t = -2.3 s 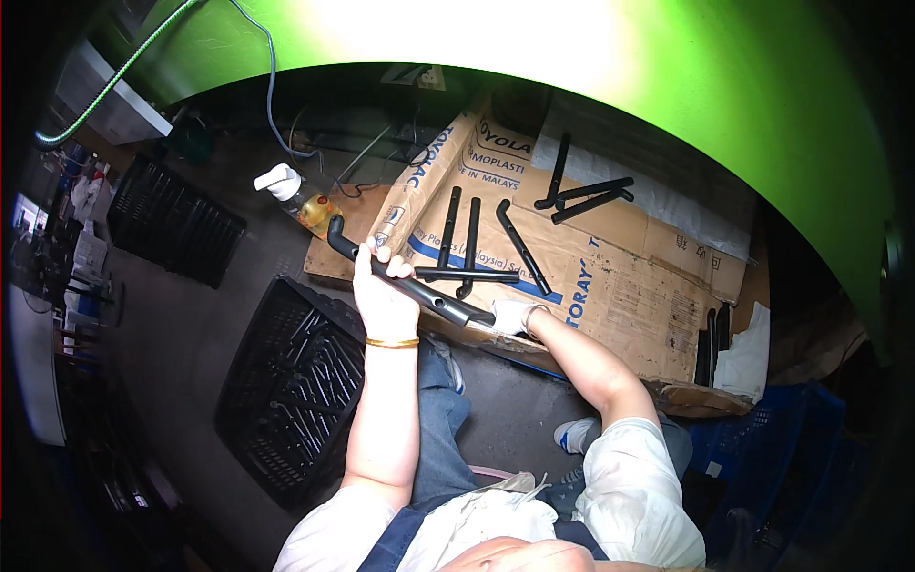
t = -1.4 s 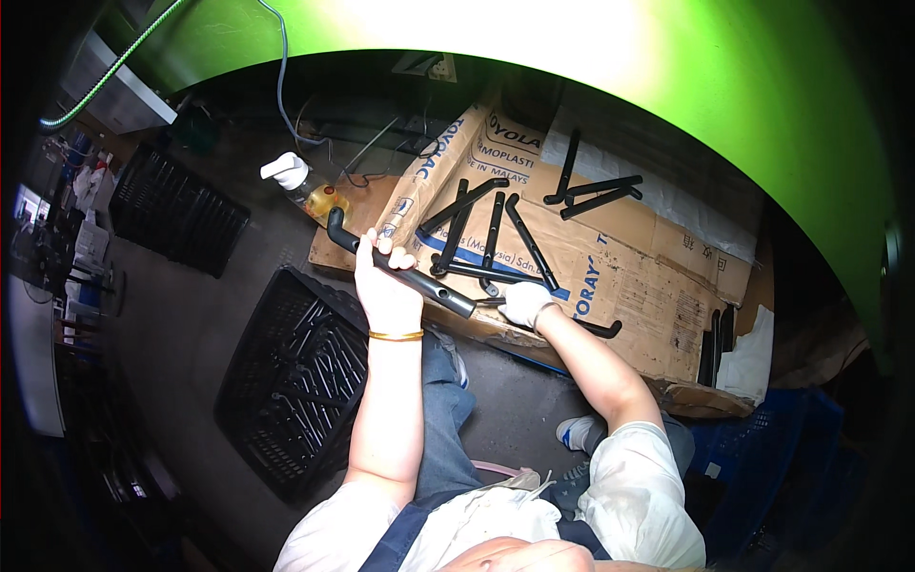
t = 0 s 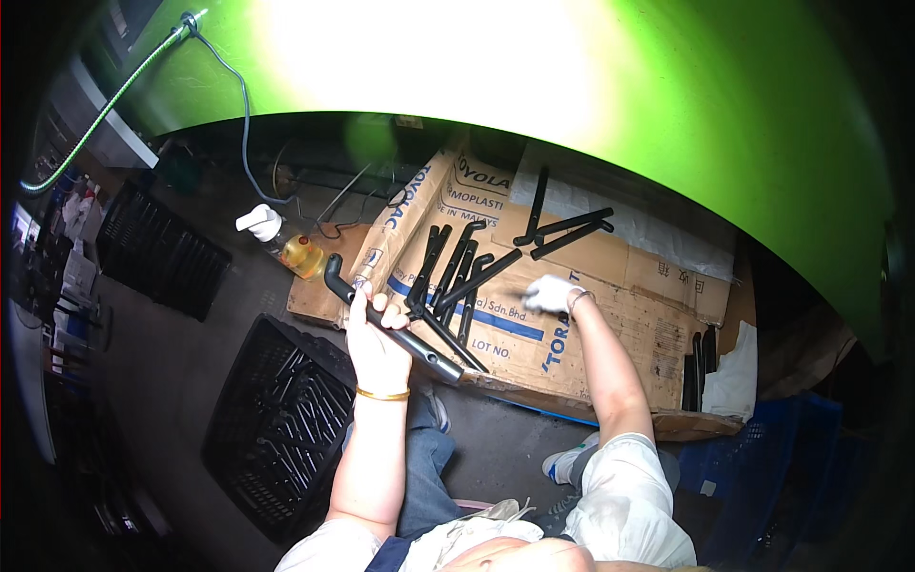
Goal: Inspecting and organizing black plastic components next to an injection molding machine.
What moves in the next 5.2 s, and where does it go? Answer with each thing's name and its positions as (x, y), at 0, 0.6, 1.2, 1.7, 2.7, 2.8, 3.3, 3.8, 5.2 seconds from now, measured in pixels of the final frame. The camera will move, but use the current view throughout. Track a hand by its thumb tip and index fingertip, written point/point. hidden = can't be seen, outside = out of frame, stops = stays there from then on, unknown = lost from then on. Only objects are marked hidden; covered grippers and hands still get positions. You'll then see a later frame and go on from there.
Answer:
black bent plastic handle: (389, 326) (420, 332) (423, 332) (408, 334) (537, 425) (560, 401) (595, 346) (574, 355) (609, 355)
black bent plastic handle: (566, 225) (541, 241) (497, 307) stops
black bent plastic handle: (570, 237) (584, 249) (523, 319) stops
black bent plastic handle: (536, 207) (536, 207) (536, 207) (529, 232) (563, 329) stops
small trimming knife: (526, 295) (513, 271) (499, 248) (516, 258) hidden hidden hidden hidden (611, 361)
left hand: (357, 291)/(368, 293) (397, 298)/(407, 293) (395, 298)/(405, 294) (386, 291)/(396, 288) (535, 431)/(541, 421) (540, 446)/(543, 438) (574, 398)/(568, 391) (559, 420)/(547, 420) (572, 405)/(570, 389)
right hand: (527, 299)/(529, 297) (546, 261)/(552, 235) (493, 259)/(497, 254) (530, 275)/(532, 267) (540, 393)/(542, 390) (568, 380)/(565, 383) (581, 380)/(586, 382) (545, 400)/(567, 394) (578, 381)/(583, 370)

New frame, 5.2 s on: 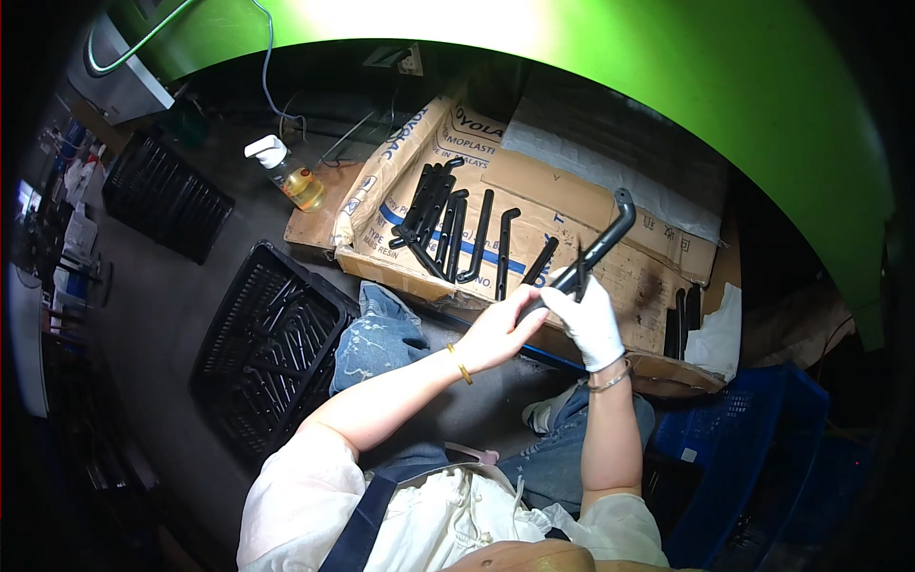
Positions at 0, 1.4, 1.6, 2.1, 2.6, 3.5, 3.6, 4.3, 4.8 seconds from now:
black bent plastic handle: (579, 266) (580, 252) (544, 227) (537, 235) (541, 239) (549, 240) (548, 239) (546, 236) (529, 228)
small trimming knife: (580, 272) (580, 276) (573, 263) (520, 318) (516, 322) (517, 322) (517, 321) (520, 315) (523, 304)
left hand: (542, 313)/(542, 301) (540, 306)/(547, 306) (531, 289)/(539, 282) (510, 310)/(517, 262) (508, 320)/(517, 268) (513, 319)/(521, 267) (512, 319)/(519, 267) (517, 315)/(519, 266) (512, 294)/(515, 261)
right hand: (548, 288)/(554, 281) (559, 277)/(547, 278) (565, 283)/(556, 279) (528, 332)/(523, 325) (524, 333)/(521, 326) (524, 332)/(518, 331) (522, 332)/(516, 331) (527, 327)/(521, 329) (528, 316)/(527, 320)

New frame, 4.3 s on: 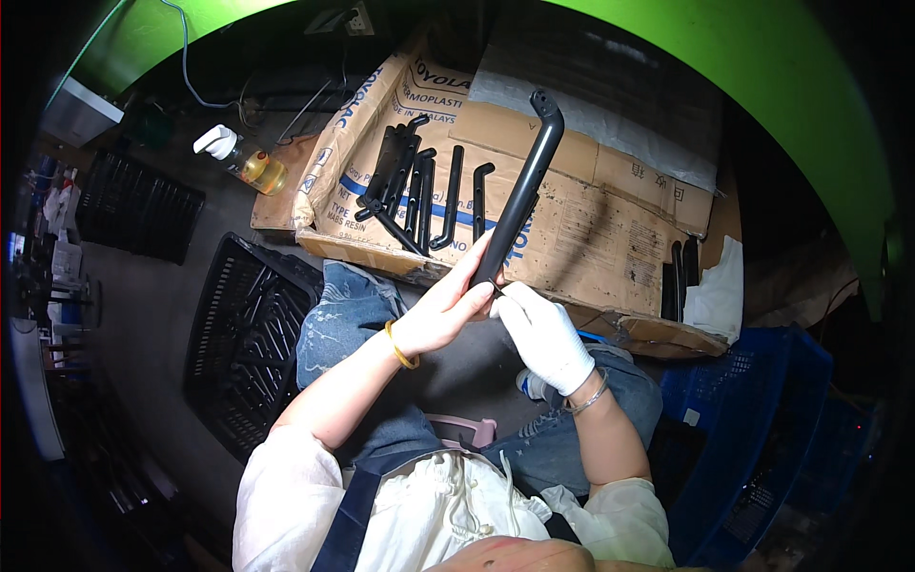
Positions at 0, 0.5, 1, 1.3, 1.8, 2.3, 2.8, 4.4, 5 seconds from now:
black bent plastic handle: (520, 197) (500, 189) (514, 255) (506, 298) (440, 312) (428, 321) (423, 322) (441, 333) (457, 300)
small trimming knife: (497, 289) (501, 277) (482, 317) (468, 344) (443, 395) (397, 396) (387, 392) (392, 401) hidden
left hand: (492, 292)/(492, 233) (486, 266)/(488, 227) (481, 327)/(467, 299) (455, 395)/(481, 349) (390, 400)/(421, 348) (360, 375)/(411, 350) (357, 366)/(404, 347) (363, 366)/(417, 356) (428, 385)/(432, 348)
right hand: (505, 303)/(500, 304) (506, 290)/(507, 293) (483, 285)/(488, 277) (487, 314)/(473, 306) (450, 414)/(456, 405) (404, 407)/(414, 408) (399, 404)/(411, 401) (402, 410)/(415, 408) (436, 353)/(444, 352)

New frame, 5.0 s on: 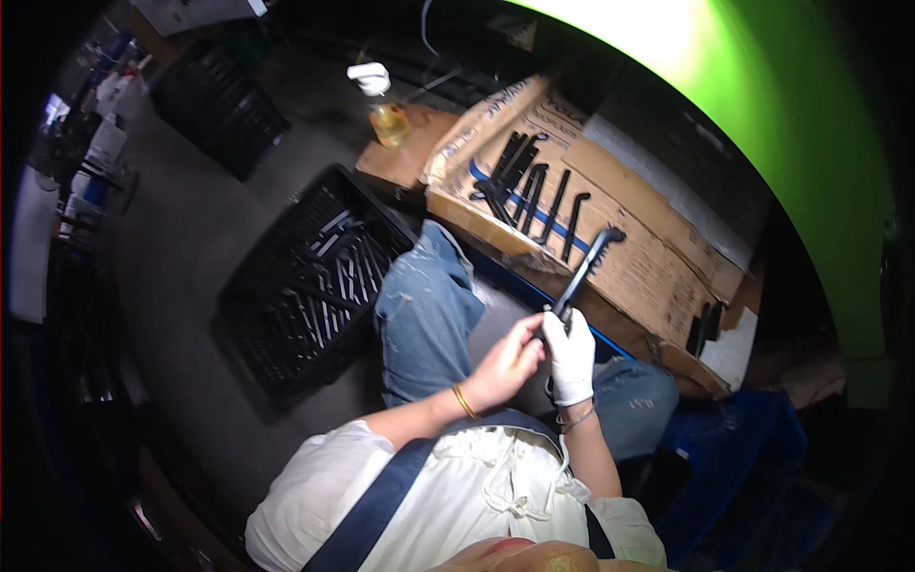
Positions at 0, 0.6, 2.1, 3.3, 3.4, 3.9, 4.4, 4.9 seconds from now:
black bent plastic handle: (576, 280) (568, 282) (516, 335) (519, 335) (523, 331) (523, 337) (531, 310) (473, 322)
small trimming knife: hidden hidden (560, 320) (570, 334) (560, 338) (535, 344) (555, 316) (507, 319)
left hand: (533, 343)/(541, 314) (532, 350)/(536, 319) (518, 325)/(534, 313) (524, 344)/(531, 341) (527, 336)/(535, 334) (529, 342)/(532, 332) (526, 317)/(527, 295) (468, 320)/(482, 325)
right hand: (549, 317)/(550, 320) (555, 295)/(552, 301) (554, 339)/(543, 336) (575, 345)/(572, 342) (563, 349)/(558, 342) (542, 358)/(541, 352) (528, 325)/(543, 305) (499, 341)/(498, 324)

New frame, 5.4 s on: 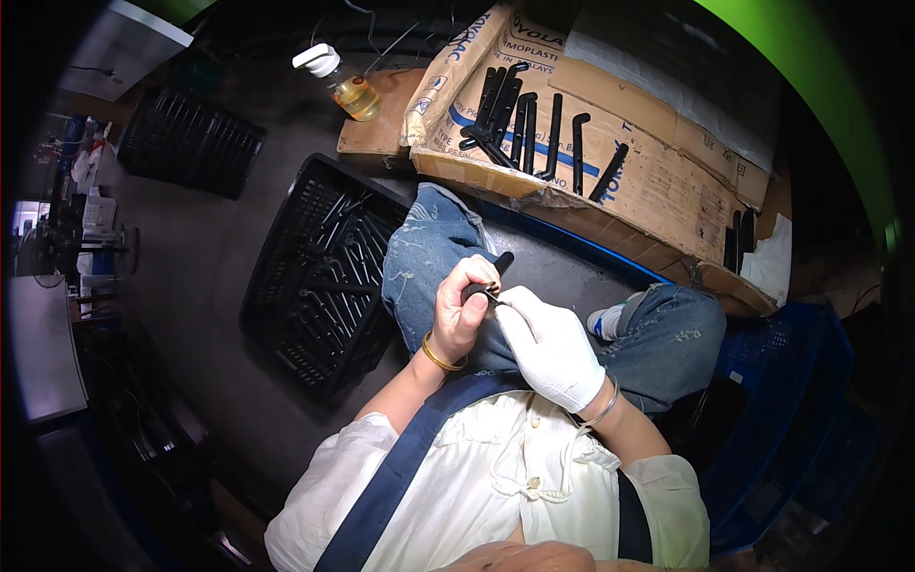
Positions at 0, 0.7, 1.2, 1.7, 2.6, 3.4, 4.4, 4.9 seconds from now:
black bent plastic handle: (488, 283) (497, 284) (467, 292) (515, 286) (645, 400) hidden hidden hidden
black bent plastic handle: (553, 136) (553, 136) (553, 136) (553, 136) (553, 136) (551, 129) (626, 220) (632, 252)
small trimming knife: (496, 300) (528, 279) hidden hidden hidden hidden hidden (659, 247)
left hand: (484, 300)/(487, 289) (476, 303)/(490, 292) (420, 213)/(449, 239) (444, 214)/(498, 213) (439, 196)/(427, 199) (548, 162)/(549, 155) (599, 213)/(598, 208) (588, 285)/(600, 273)
right hand: (505, 318)/(500, 307) (505, 297)/(513, 280) (500, 341)/(510, 327) (518, 353)/(531, 345) (650, 400)/(637, 409) (695, 333)/(699, 326) (648, 281)/(670, 252) (643, 234)/(620, 240)

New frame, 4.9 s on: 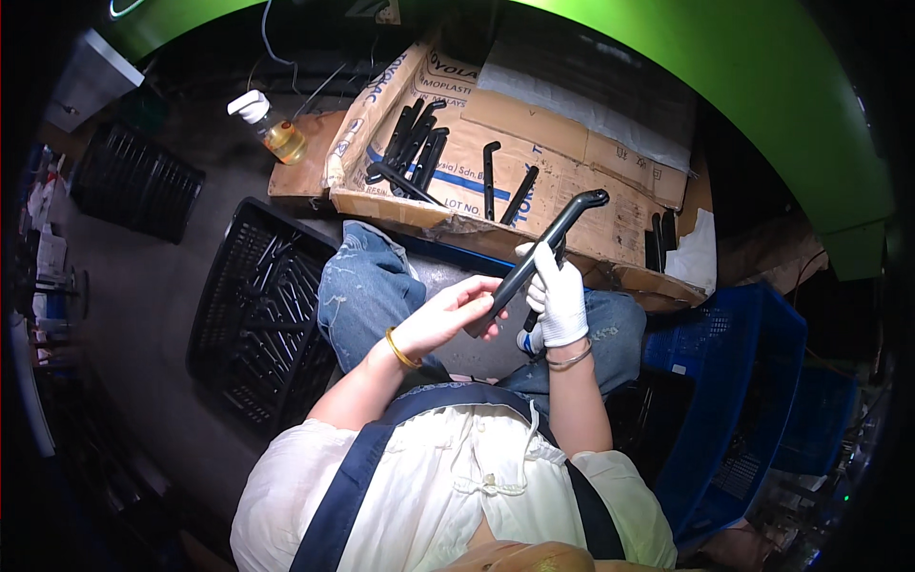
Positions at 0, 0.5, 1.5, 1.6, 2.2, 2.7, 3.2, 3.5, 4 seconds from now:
black bent plastic handle: (530, 263) (499, 245) (500, 246) (500, 246) (500, 248) (496, 257) (495, 254) (493, 255) (491, 265)
small trimming knife: (559, 255) (524, 263) (485, 315) (485, 315) (484, 317) hidden hidden hidden (515, 300)
left hand: (491, 298)/(505, 287) (481, 291)/(491, 269) (479, 310)/(480, 275) (479, 310)/(480, 275) (479, 315)/(480, 281) (475, 317)/(473, 283) (472, 318)/(472, 287) (474, 314)/(472, 281) (464, 299)/(480, 309)
right hand: (540, 245)/(521, 254) (522, 283)/(510, 281) (489, 323)/(487, 323) (489, 322)/(486, 322) (489, 325)/(485, 324) (480, 330)/(478, 330) (482, 332)/(479, 330) (477, 330)/(477, 330) (507, 301)/(508, 300)

